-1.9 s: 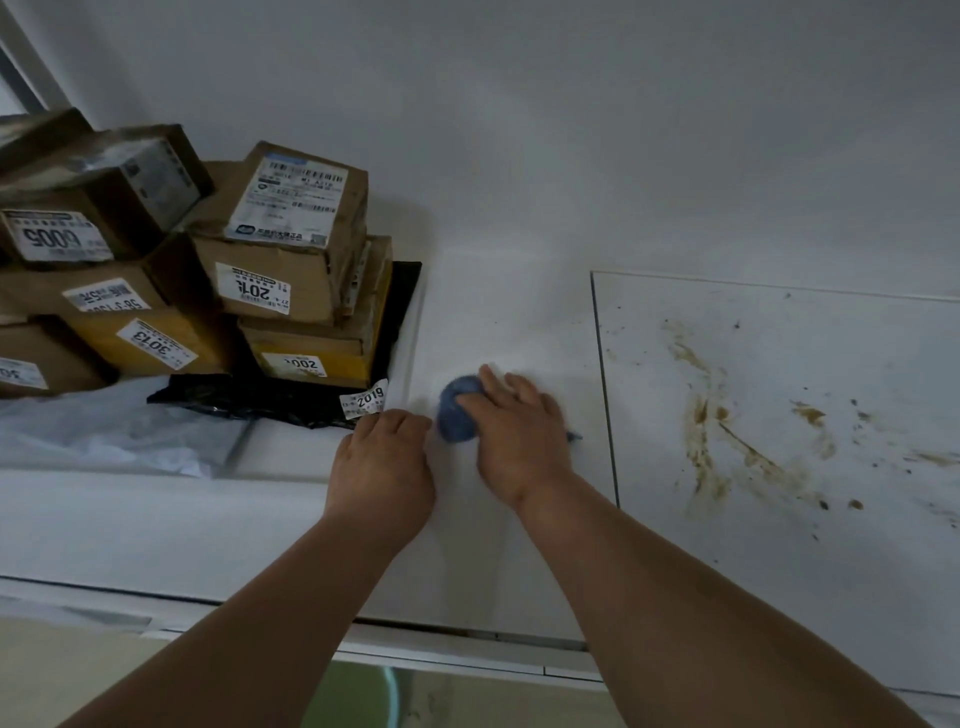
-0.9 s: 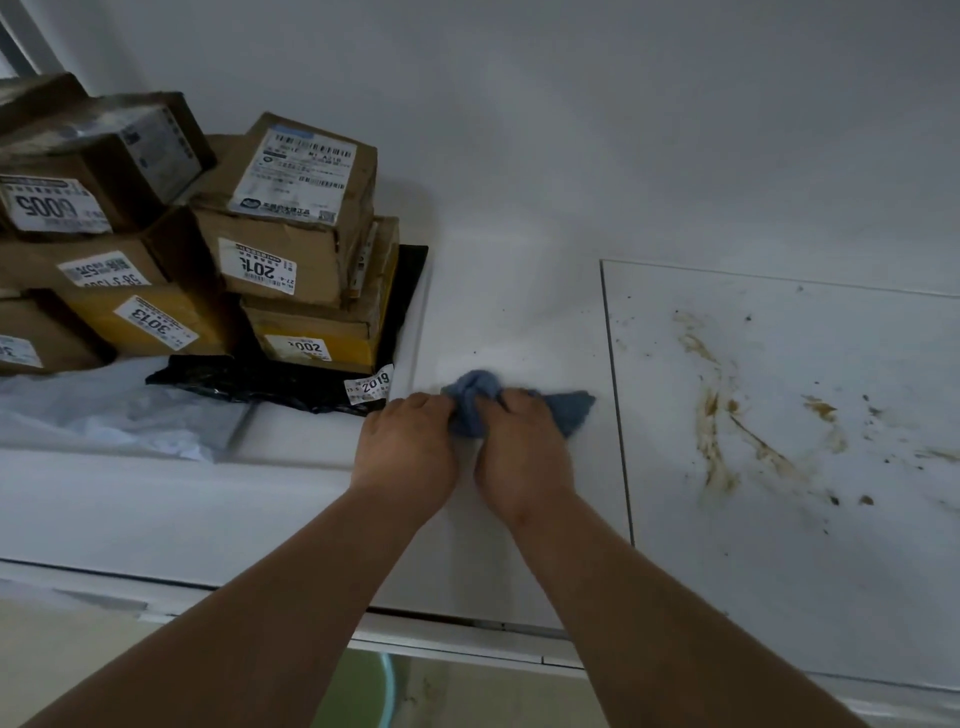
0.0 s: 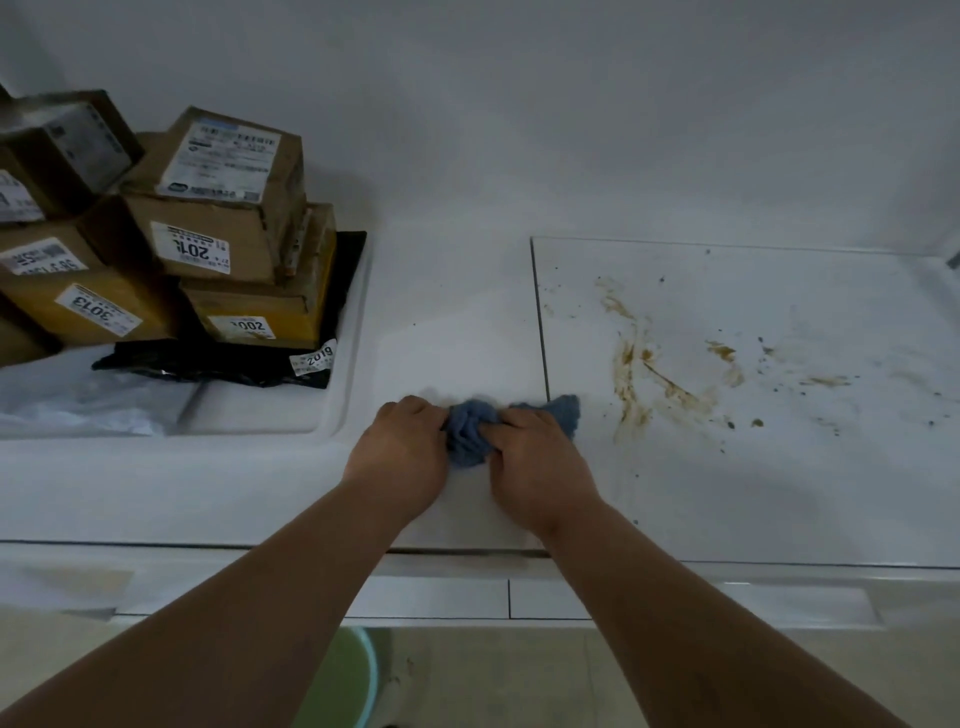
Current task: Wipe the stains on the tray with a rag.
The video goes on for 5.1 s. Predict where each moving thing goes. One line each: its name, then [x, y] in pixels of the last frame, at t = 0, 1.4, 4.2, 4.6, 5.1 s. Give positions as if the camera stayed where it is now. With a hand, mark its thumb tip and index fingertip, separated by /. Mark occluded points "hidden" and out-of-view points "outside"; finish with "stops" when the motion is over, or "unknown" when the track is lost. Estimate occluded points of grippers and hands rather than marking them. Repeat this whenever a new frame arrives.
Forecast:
blue rag: [483, 426] [467, 392] [486, 239] [512, 250] [502, 311]
left hand: [431, 435]/[435, 442] [418, 401]/[416, 393] [465, 266]/[453, 260] [480, 269]/[472, 272] [451, 324]/[443, 330]
right hand: [500, 448]/[485, 447] [450, 431]/[430, 394] [474, 267]/[461, 248] [501, 271]/[486, 261] [472, 338]/[456, 309]

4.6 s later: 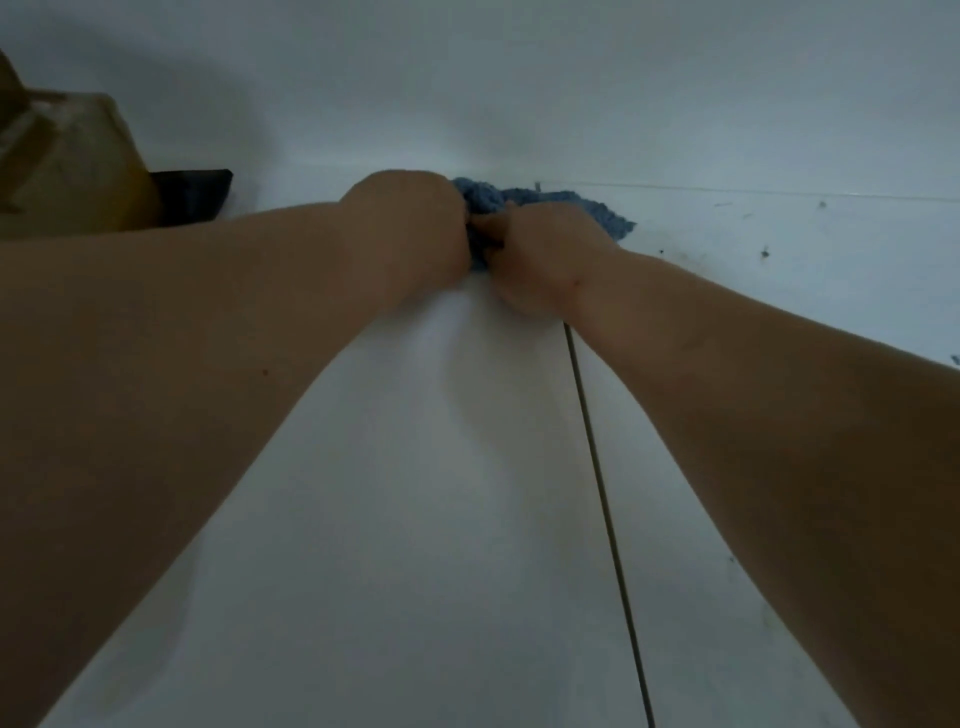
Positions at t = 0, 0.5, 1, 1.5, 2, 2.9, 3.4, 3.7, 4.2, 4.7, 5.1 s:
blue rag: [510, 201] [500, 323] [547, 521] outside outside [821, 701] outside outside [750, 473] [699, 372] [603, 355]
left hand: [452, 238]/[439, 242] [397, 352]/[385, 358] [431, 602]/[432, 571] outside outside [666, 661]/[706, 683] [812, 639]/[898, 663] [728, 658]/[733, 680] [592, 505]/[598, 514] [558, 421]/[576, 400] [555, 405]/[561, 381]
right hand: [492, 241]/[463, 223] [441, 382]/[408, 318] [503, 624]/[447, 524] outside outside outside/[807, 675] outside outside [749, 573]/[702, 459] [703, 446]/[666, 359] [584, 429]/[545, 357]

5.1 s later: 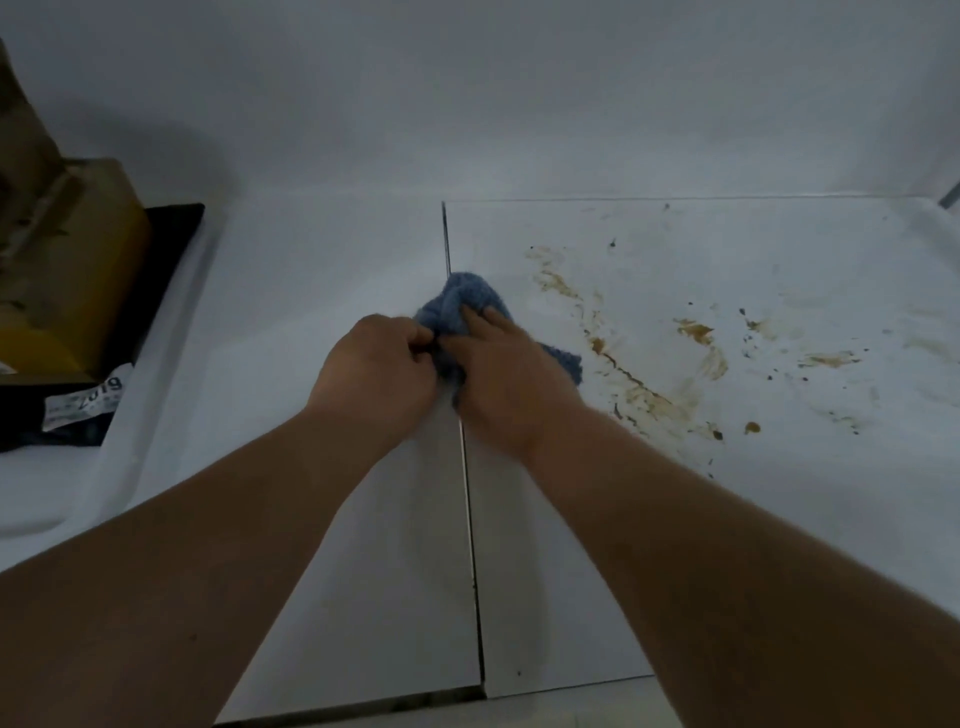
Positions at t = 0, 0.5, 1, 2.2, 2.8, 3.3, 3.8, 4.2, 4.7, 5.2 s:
blue rag: [462, 315] [453, 265] [469, 240] [557, 198] [563, 239] [582, 203] [595, 202] [641, 202] [682, 199] [677, 195]
left hand: [422, 346]/[435, 335] [430, 300]/[436, 304] [442, 276]/[453, 277] [542, 213]/[547, 211] [557, 252]/[551, 259] [555, 227]/[561, 203] [585, 221]/[589, 210] [601, 220]/[600, 197] [620, 212]/[628, 182] [599, 200]/[605, 175]
right hand: [451, 366]/[431, 323] [433, 314]/[421, 290] [445, 294]/[433, 270] [561, 238]/[543, 234] [573, 277]/[556, 284] [597, 235]/[577, 224] [593, 240]/[576, 217] [632, 242]/[617, 228] [675, 230]/[661, 224] [681, 228]/[668, 214]

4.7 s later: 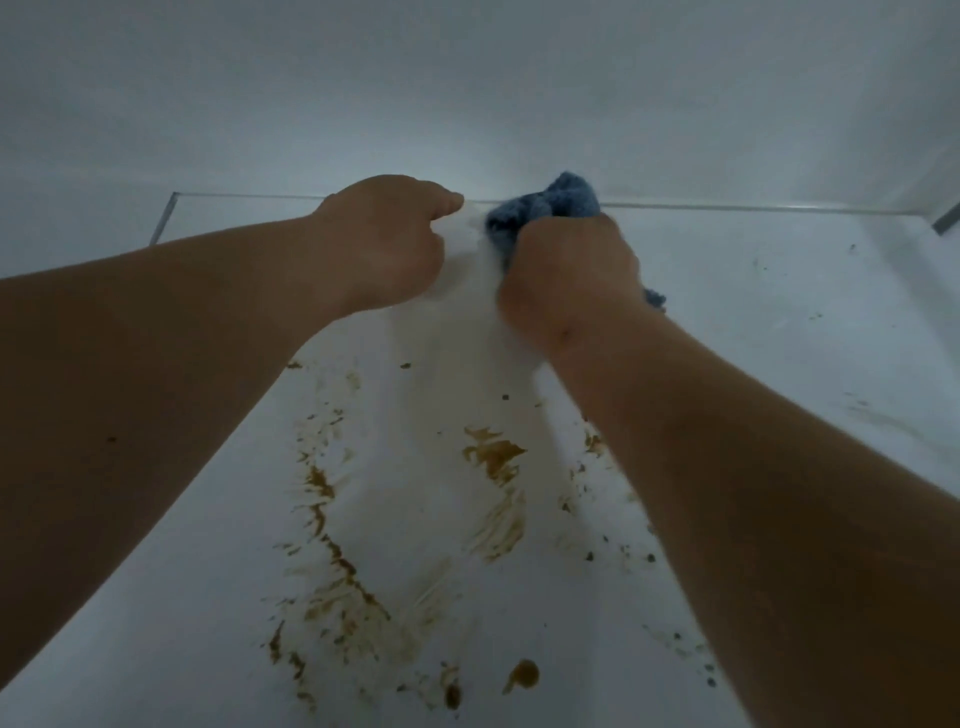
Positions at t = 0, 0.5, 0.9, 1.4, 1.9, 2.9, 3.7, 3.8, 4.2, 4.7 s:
blue rag: [543, 210] [540, 202] [385, 268] [300, 303] [270, 345] [260, 358] [314, 484] [374, 457] [232, 611] [214, 674]
left hand: [429, 230]/[456, 179] [388, 211]/[415, 167] [355, 248]/[369, 199] [232, 285]/[266, 284] [221, 332]/[240, 325] [242, 360]/[244, 310] [182, 483]/[222, 416] [169, 502]/[213, 431] [167, 618]/[201, 573] [140, 656]/[187, 595]
right hand: [527, 260]/[519, 245] [541, 254]/[534, 229] [403, 305]/[380, 296] [331, 366]/[305, 347] [300, 399]/[269, 368] [276, 411]/[265, 388] [386, 536]/[348, 492] [430, 526]/[393, 460] [262, 693]/[269, 632] outside/[202, 720]

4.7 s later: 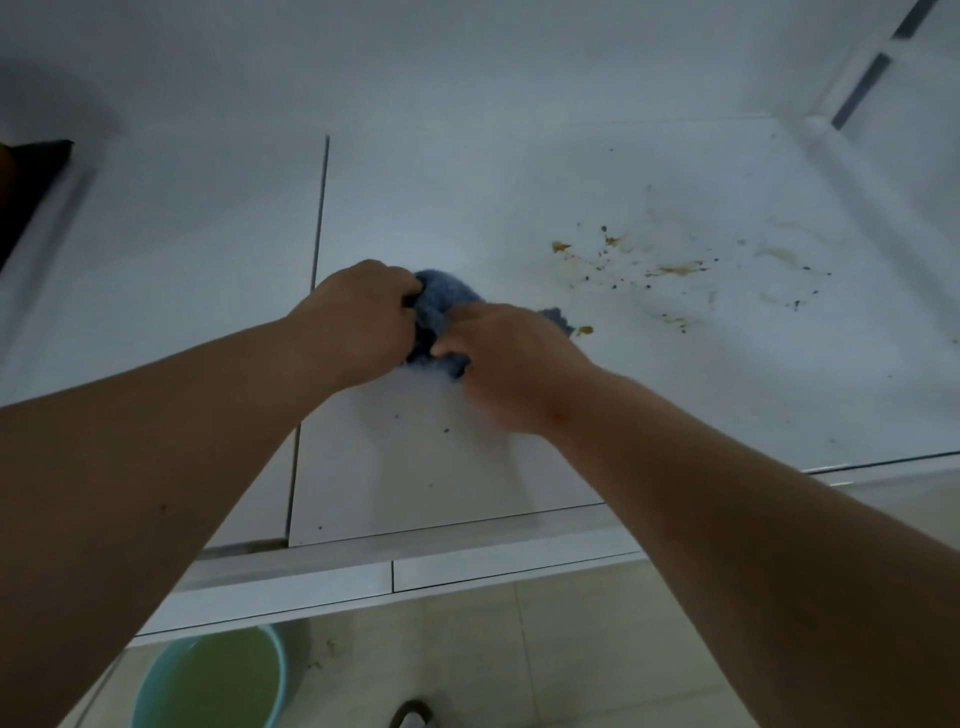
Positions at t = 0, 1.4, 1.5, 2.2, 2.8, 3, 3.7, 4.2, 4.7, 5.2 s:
blue rag: [439, 318] [498, 373] [493, 355] [388, 374] [425, 458] [422, 397] [524, 387] [555, 343] [621, 424] [573, 333]
left hand: [408, 307]/[412, 302] [382, 364]/[388, 349] [369, 369]/[380, 349] [297, 393]/[320, 352] [387, 429]/[360, 421] [405, 394]/[385, 337] [500, 406]/[478, 423] [532, 373]/[518, 377] [601, 428]/[576, 420] [557, 341]/[550, 320]
right hand: [464, 358]/[434, 345] [538, 396]/[513, 392] [523, 396]/[500, 390] [404, 431]/[374, 410] [470, 475]/[448, 477] [439, 466]/[405, 446] [549, 438]/[523, 425] [574, 383]/[539, 369] [657, 446]/[662, 451] [589, 367]/[547, 354]

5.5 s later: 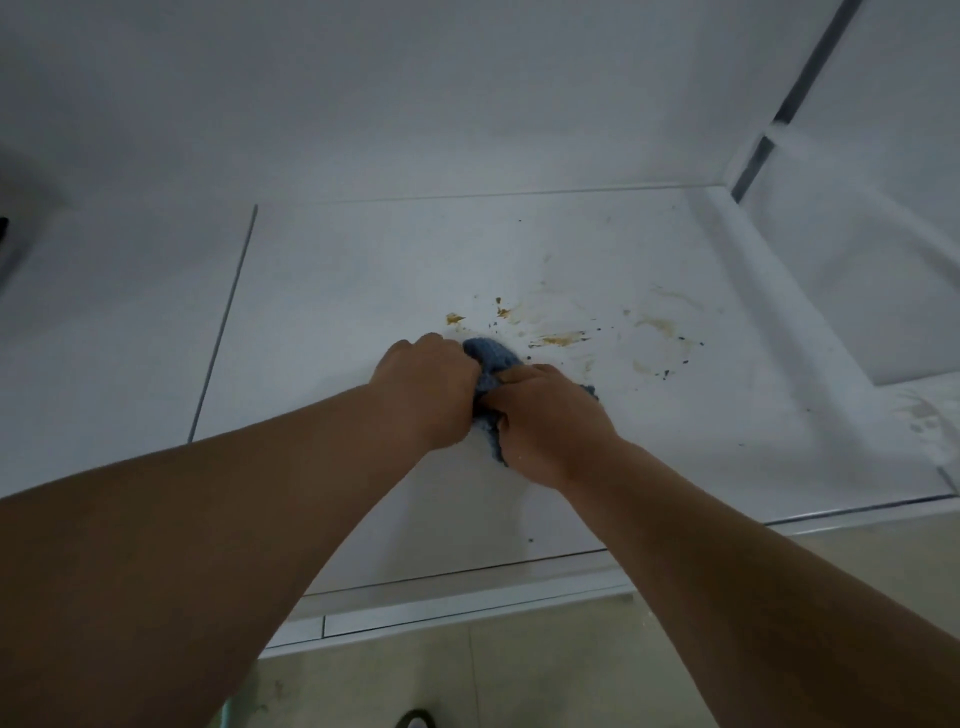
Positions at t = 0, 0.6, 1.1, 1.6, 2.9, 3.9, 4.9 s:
blue rag: [490, 378] [486, 432] [540, 574] [558, 532] [529, 454] [460, 511] [529, 434]
left hand: [467, 390]/[464, 385] [463, 451]/[457, 449] [506, 556]/[496, 544] [482, 485]/[511, 479] [468, 436]/[448, 439] [460, 484]/[462, 481] [377, 429]/[395, 406]
right hand: [495, 412]/[468, 397] [506, 475]/[475, 461] [576, 579]/[566, 572] [609, 451]/[585, 446] [659, 341]/[639, 324] [483, 531]/[451, 485] [539, 458]/[514, 430]

